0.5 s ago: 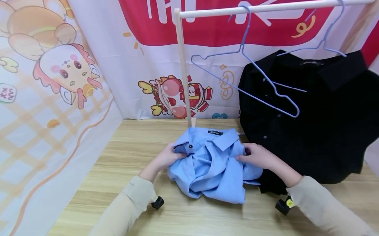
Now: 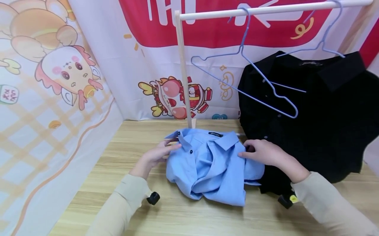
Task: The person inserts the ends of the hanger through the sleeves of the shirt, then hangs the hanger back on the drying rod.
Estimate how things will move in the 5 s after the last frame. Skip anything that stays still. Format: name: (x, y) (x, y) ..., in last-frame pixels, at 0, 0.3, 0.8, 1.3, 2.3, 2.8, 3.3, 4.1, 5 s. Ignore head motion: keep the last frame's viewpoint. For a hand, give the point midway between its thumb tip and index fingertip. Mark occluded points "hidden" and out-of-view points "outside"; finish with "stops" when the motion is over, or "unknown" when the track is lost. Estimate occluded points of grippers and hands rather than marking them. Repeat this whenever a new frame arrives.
light blue collared shirt: (211, 167) (210, 168) (210, 168) (210, 167) (211, 169) (211, 169) (213, 167) (216, 158) (218, 163)
left hand: (176, 142) (172, 134) (173, 126) (178, 130) (181, 142) (175, 145) (174, 135) (167, 126) (167, 138)
right hand: (237, 153) (238, 150) (235, 144) (228, 139) (226, 143) (234, 147) (241, 146) (257, 131) (260, 139)

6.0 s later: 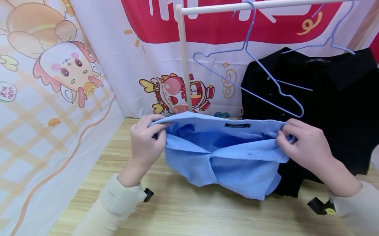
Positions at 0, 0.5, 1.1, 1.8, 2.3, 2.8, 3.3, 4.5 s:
left hand: (163, 123) (172, 129) (173, 129) (174, 127) (172, 126) (174, 130) stops
right hand: (279, 138) (264, 137) (256, 134) (260, 125) (263, 123) (257, 130) (262, 139) (262, 132)

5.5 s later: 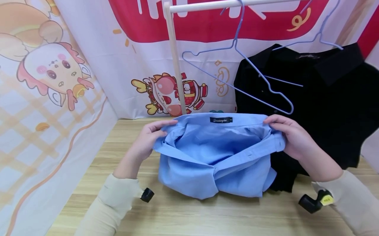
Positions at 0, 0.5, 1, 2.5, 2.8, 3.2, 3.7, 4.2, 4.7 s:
light blue collared shirt: (218, 157) (217, 164) (217, 166) (212, 163) stops
left hand: (171, 128) (171, 135) (173, 137) (167, 132) (163, 134) (164, 127) (169, 132) (167, 133) (170, 131)
right hand: (263, 123) (258, 131) (250, 132) (250, 135) (251, 136) (256, 135) (254, 145) (258, 143) (255, 138)

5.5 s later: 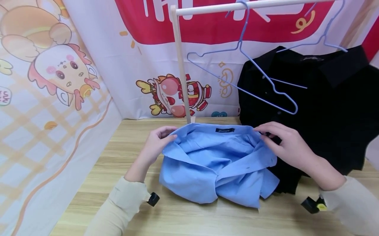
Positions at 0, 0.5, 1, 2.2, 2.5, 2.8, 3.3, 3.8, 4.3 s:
blue wire hanger: (239, 49) (239, 49) (239, 49) (239, 49) (239, 49) (238, 49) (238, 49) (239, 44) (244, 39)
left hand: (174, 132) (173, 134) (175, 134) (176, 135) (176, 136) (176, 136) (176, 138) stops
right hand: (256, 134) (259, 129) (271, 118) (282, 89) (272, 90) (266, 90) (265, 89) (269, 86) (272, 85)

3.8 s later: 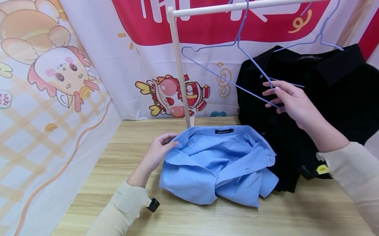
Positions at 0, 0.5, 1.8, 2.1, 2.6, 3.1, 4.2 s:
blue wire hanger: (236, 45) (241, 39) (261, 71) (265, 79) (263, 93) (261, 105) (240, 124)
left hand: (176, 139) (176, 139) (176, 138) (174, 135) (172, 134) (172, 134) (167, 132)
right hand: (266, 86) (269, 84) (297, 112) (303, 119) (308, 129) (309, 136) (289, 147)

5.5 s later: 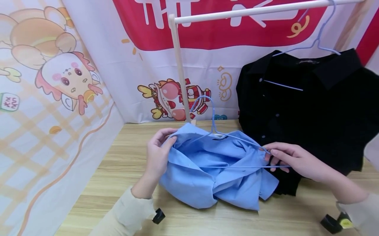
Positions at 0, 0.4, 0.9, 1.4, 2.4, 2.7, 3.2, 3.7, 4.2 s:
light blue collared shirt: (216, 168) (216, 167) (214, 164) (213, 166) (208, 168) stops
blue wire hanger: (214, 133) (216, 125) (226, 115) (223, 115) (198, 127) (199, 125) (197, 127) (197, 127) (194, 124)
left hand: (173, 132) (170, 131) (164, 129) (171, 133) (188, 140) (185, 143) (185, 146) (166, 134) (163, 135)
right hand: (264, 150) (267, 146) (275, 141) (267, 143) (242, 151) (243, 150) (241, 152) (243, 150) (245, 145)

